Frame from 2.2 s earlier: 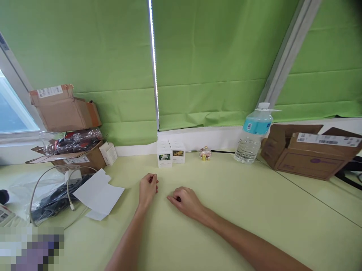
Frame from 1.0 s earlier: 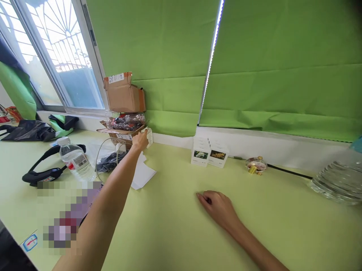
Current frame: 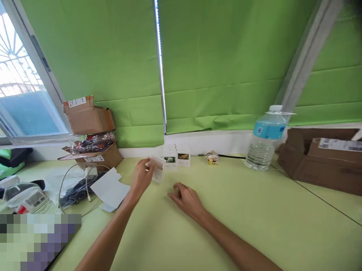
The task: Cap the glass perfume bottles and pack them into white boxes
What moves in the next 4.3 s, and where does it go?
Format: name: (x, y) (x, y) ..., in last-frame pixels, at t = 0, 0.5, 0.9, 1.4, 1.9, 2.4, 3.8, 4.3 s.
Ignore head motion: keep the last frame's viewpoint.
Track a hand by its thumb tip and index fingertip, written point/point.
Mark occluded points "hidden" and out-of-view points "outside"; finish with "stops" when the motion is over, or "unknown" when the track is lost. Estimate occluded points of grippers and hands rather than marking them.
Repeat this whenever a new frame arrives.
open white box with printed text: (157, 169) (175, 178) (176, 176) (174, 177) (173, 174) stops
white folded cardboard insert: (111, 190) (111, 190) (111, 190) (111, 190) (111, 190) hidden (175, 170) (174, 188)
left hand: (153, 164)/(151, 160) (166, 173)/(162, 163) (148, 170)/(148, 169) (109, 168)/(108, 168) (102, 182)/(98, 181) unknown
right hand: (171, 194)/(175, 191) (179, 187)/(178, 180) (181, 188)/(180, 177) (183, 180)/(185, 171) (181, 188)/(182, 181) (175, 199)/(172, 197) (188, 169)/(181, 183) (188, 192)/(182, 192)

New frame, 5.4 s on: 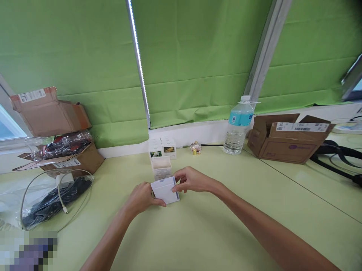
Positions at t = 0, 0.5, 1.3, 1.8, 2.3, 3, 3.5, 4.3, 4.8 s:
open white box with printed text: (162, 168) (162, 168) (162, 168) (174, 183) (174, 184) (174, 182) (165, 174) (162, 170) (162, 171)
white folded cardboard insert: (165, 190) (171, 174) (172, 159) (175, 162) (173, 165) (172, 168) (161, 160) stops
left hand: (167, 205)/(160, 199) (158, 182)/(154, 172) (166, 178)/(166, 170) (166, 177)/(165, 173) (166, 178)/(164, 174) (169, 186)/(166, 172) (162, 183)/(160, 177) (159, 180)/(156, 175) (156, 176)/(148, 169)
right hand: (175, 192)/(172, 189) (182, 174)/(178, 173) (185, 159)/(178, 154) (186, 162)/(183, 161) (184, 158)/(177, 155) (177, 176)/(174, 174) (205, 153)/(204, 155) (198, 149)/(197, 145) (200, 152)/(199, 150)

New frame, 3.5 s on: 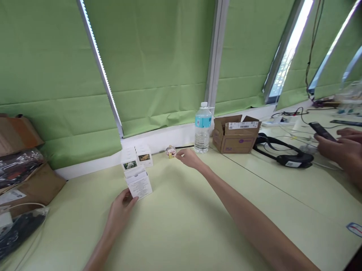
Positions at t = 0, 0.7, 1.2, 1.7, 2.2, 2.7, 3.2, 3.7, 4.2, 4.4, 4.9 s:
round glass perfume bottle: (171, 151) (171, 150) (173, 153) (174, 175) (169, 189) (160, 192) (156, 194) stops
small gold cap: (170, 156) (171, 155) (171, 158) (174, 181) (173, 196) stops
left hand: (136, 197)/(135, 190) (134, 193)/(131, 187) (129, 190)/(121, 184) (136, 202)/(132, 211) (160, 197)/(157, 188) (159, 197)/(156, 192) (155, 199)/(154, 192) stops
right hand: (176, 157)/(176, 159) (172, 153)/(171, 149) (174, 155)/(173, 154) (178, 175)/(176, 171) (174, 189)/(169, 185) (182, 192)/(178, 189) (169, 182)/(166, 181) (155, 182)/(153, 183) (153, 188)/(153, 190) (153, 185)/(159, 194) (155, 185)/(161, 194)

